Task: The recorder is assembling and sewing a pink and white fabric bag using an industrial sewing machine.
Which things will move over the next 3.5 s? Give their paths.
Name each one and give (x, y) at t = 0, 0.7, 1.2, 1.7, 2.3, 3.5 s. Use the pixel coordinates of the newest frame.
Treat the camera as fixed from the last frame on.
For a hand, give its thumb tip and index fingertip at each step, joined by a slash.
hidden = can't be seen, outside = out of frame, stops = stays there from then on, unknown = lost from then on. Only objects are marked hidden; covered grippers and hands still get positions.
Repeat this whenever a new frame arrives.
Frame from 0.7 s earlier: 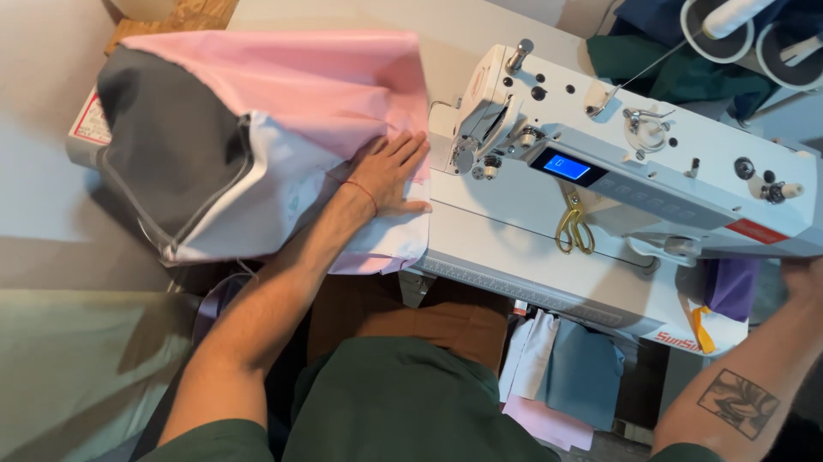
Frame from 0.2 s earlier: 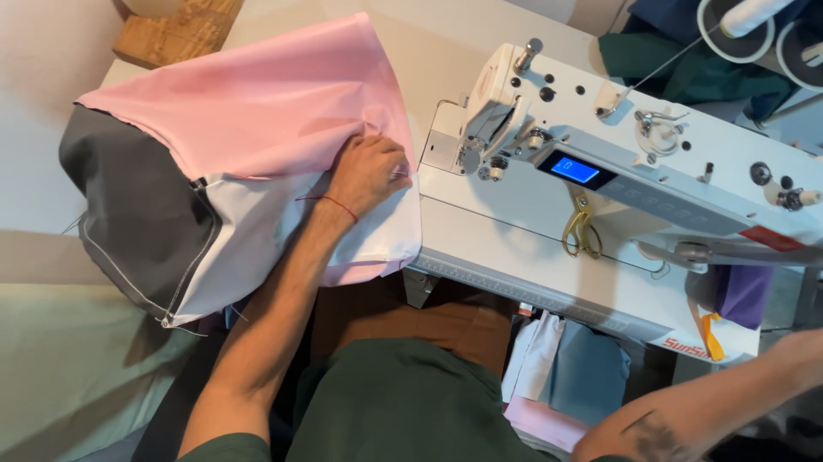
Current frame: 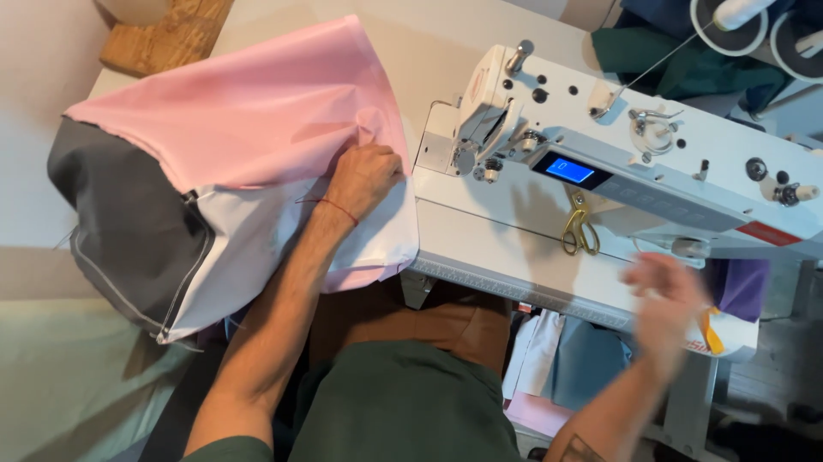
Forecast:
pink, white and gray fabric bag: (238, 176) (237, 182) (231, 183) (227, 180) (236, 184) (229, 226)
gold-handled scissors: (579, 216) (557, 229) (403, 231) (411, 212) (423, 200) (557, 246)
left hand: (399, 176)/(394, 174) (400, 162)/(391, 157) (398, 158)/(392, 155) (387, 136)/(384, 132) (392, 193)/(381, 175) (385, 230)/(402, 214)
right hand: (642, 283)/(642, 269) (550, 267)/(576, 239) (438, 250)/(389, 265) (433, 229)/(401, 239) (440, 213)/(425, 234) (386, 284)/(397, 257)

